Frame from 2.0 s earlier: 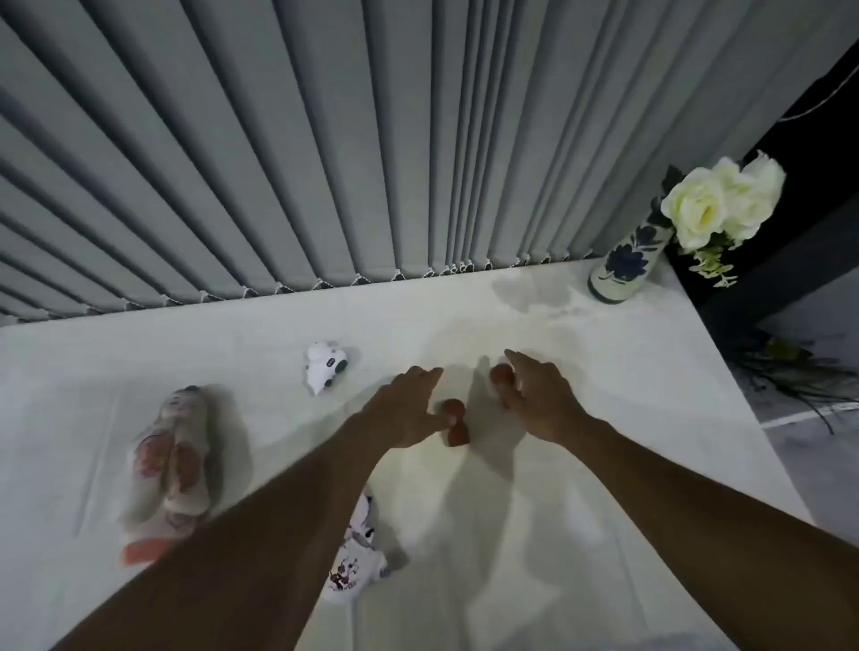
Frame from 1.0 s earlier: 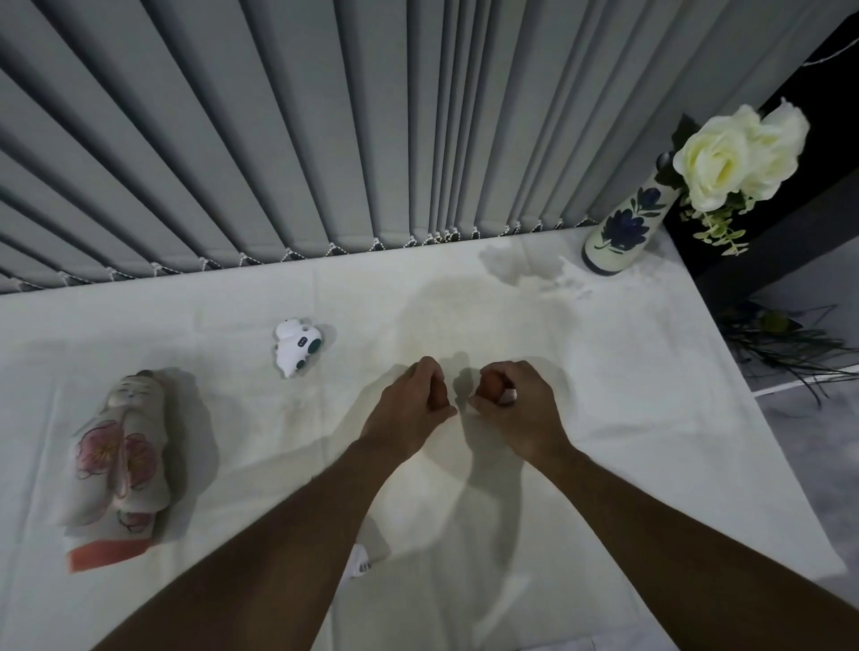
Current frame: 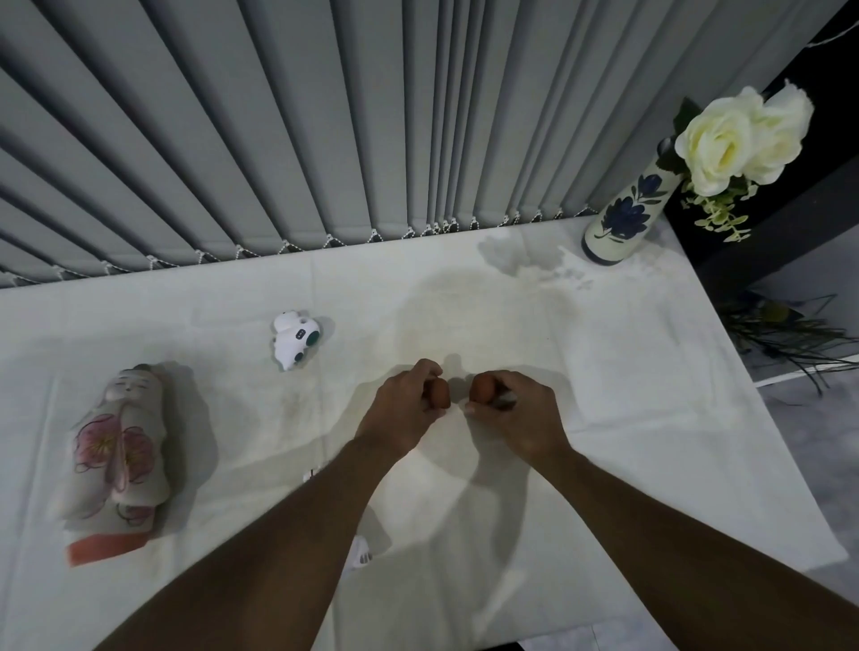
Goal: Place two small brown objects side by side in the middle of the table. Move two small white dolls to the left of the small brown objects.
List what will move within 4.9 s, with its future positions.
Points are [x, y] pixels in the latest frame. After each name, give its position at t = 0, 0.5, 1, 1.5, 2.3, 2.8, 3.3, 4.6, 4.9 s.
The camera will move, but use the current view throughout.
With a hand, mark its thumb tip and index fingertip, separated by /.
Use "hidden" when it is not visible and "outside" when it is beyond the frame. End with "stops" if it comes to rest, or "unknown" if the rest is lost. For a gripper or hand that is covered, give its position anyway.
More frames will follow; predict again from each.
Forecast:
white figurine with purple ribbon: [357, 550] [357, 550] [304, 570] [343, 433] [389, 384] stops
small white spotted figurine: [295, 340] [295, 340] [295, 340] [295, 340] [295, 340] [295, 340] [295, 340] [332, 398] [333, 399]
left hand: [442, 414]/[440, 374] [401, 455]/[380, 404] [352, 518]/[324, 490] [361, 410]/[318, 412] [403, 424]/[382, 346] [399, 436]/[378, 339] [318, 372]/[272, 333] [328, 425]/[331, 377] [329, 430]/[333, 379]
right hand: [470, 411]/[481, 402] [469, 460]/[517, 411] [469, 491]/[512, 437] [469, 490]/[510, 438] [469, 488]/[510, 436] [467, 491]/[515, 440] [410, 475]/[480, 431] stops

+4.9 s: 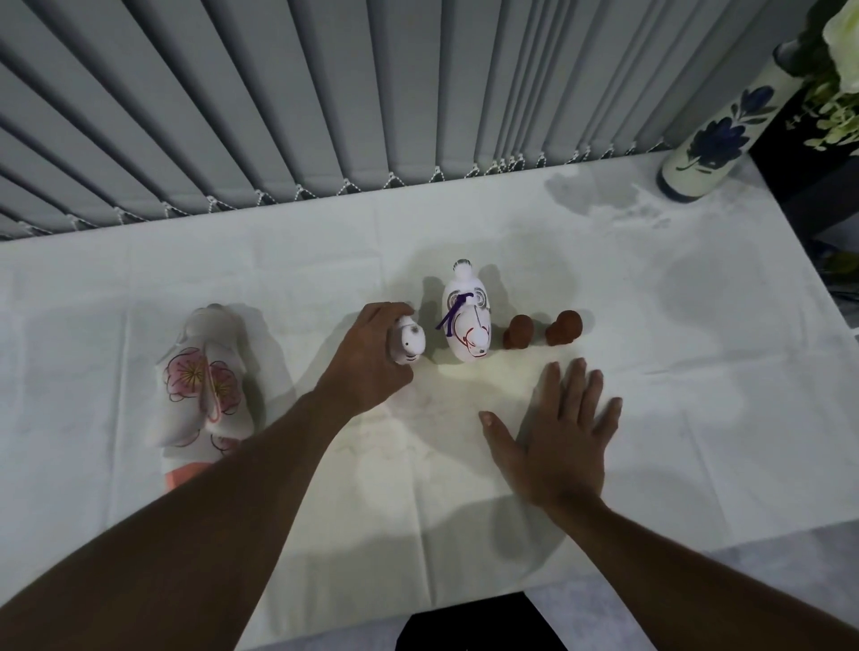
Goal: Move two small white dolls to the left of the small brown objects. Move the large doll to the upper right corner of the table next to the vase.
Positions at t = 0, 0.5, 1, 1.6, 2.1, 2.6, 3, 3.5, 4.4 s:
large doll with pink flowers: [203, 392] [203, 392] [203, 392] [202, 390] [266, 303] [327, 301] [328, 301] [322, 312] [319, 298]
left hand: [405, 370]/[409, 318] [422, 366]/[420, 319] [400, 378]/[387, 305] [249, 388]/[166, 370] [321, 324]/[238, 284] [372, 343]/[293, 296] [375, 343]/[311, 285] [367, 364]/[286, 267] [349, 351]/[321, 279]
right hand: [491, 409]/[558, 365] [490, 408]/[558, 364] [482, 421]/[556, 376] [442, 439]/[512, 387] [438, 438]/[509, 385] [441, 435]/[511, 384] [441, 434]/[511, 383] [446, 444]/[511, 379] [311, 313]/[314, 254]

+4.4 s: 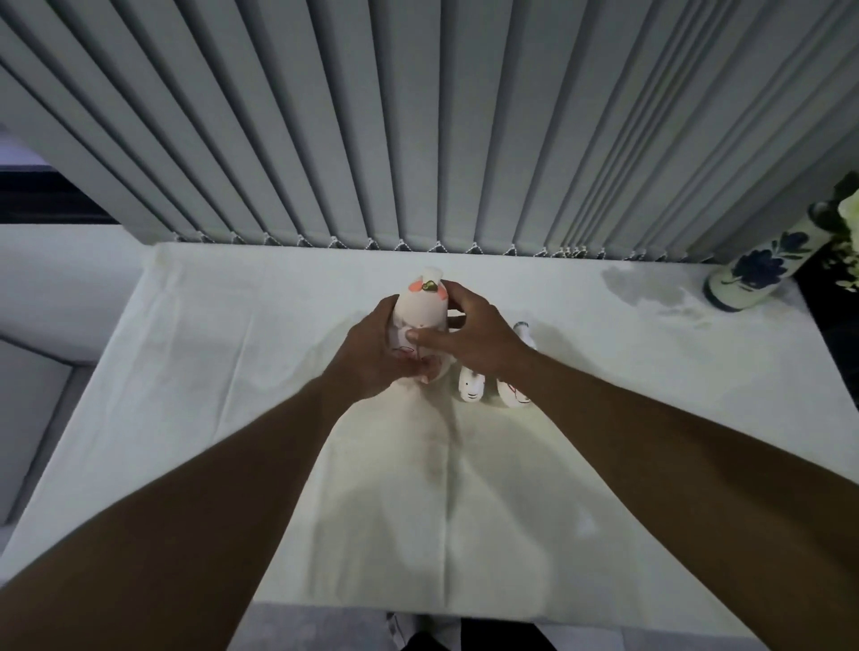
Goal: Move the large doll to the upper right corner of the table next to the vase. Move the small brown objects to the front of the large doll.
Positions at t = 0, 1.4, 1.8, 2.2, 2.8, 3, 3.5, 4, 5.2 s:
small brown figurine: [560, 389] [560, 389] [560, 389] [560, 389] [560, 389] [560, 389] [585, 380] [657, 340] [712, 308]
small brown figurine: [600, 393] [600, 393] [600, 393] [600, 393] [600, 393] [600, 393] [625, 387] [710, 342] [732, 318]
large doll with pink flowers: [420, 326] [675, 250] [698, 235] [712, 234] [706, 240] stops
left hand: [427, 370]/[417, 313] [673, 298]/[674, 237] [713, 275]/[686, 225] [722, 276]/[694, 221] [629, 365]/[601, 344] [577, 412]/[569, 376] [577, 381]/[582, 381] [649, 349]/[657, 347] [703, 338]/[688, 313]
right hand: [408, 335]/[418, 294] [666, 325]/[677, 319] [645, 356]/[672, 330] [649, 355]/[676, 329] [633, 393]/[635, 364] [598, 419]/[604, 383] [620, 401]/[626, 405] [703, 353]/[705, 358] [699, 342]/[728, 338]

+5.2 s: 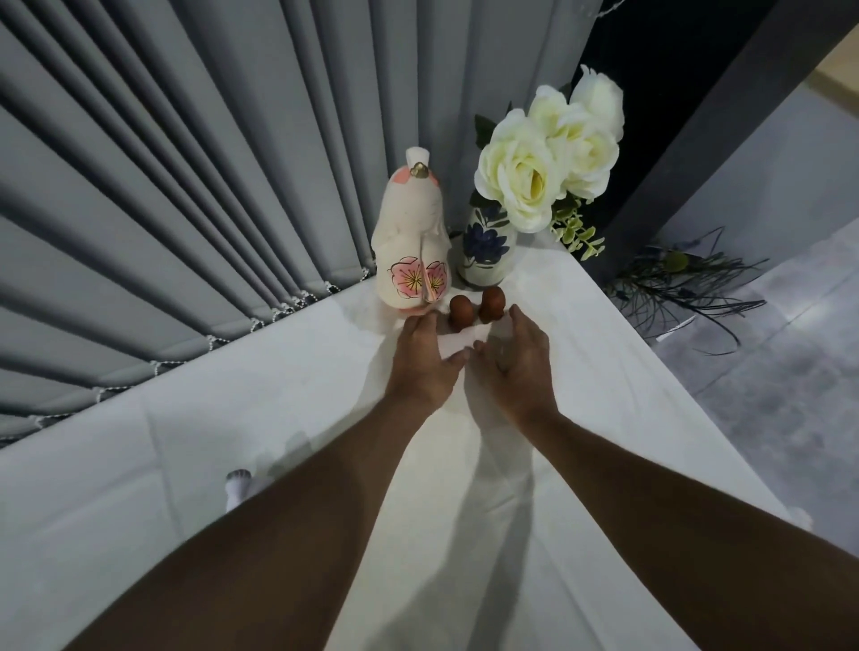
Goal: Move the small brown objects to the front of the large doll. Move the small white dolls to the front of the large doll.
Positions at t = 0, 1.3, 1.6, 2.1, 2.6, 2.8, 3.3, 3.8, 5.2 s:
white figurine with purple ribbon: [239, 491] [338, 459] [411, 384] [442, 355] [444, 356] [433, 364] stops
small white spotted figurine: outside outside outside outside outside outside outside [166, 635] [340, 377]
left hand: [471, 349]/[448, 321] [332, 489]/[343, 377] [406, 428]/[403, 323] [442, 392]/[448, 320] [446, 402]/[442, 328] [436, 413]/[401, 326] [250, 610]/[225, 492] [223, 594]/[208, 553] [371, 399]/[321, 328]
right hand: [475, 347]/[504, 321] [452, 459]/[481, 399] [456, 453]/[481, 399] [455, 449]/[481, 398] [456, 450]/[483, 397] [446, 462]/[480, 402] [346, 566]/[377, 477] [336, 577]/[369, 485] [411, 474]/[449, 414]

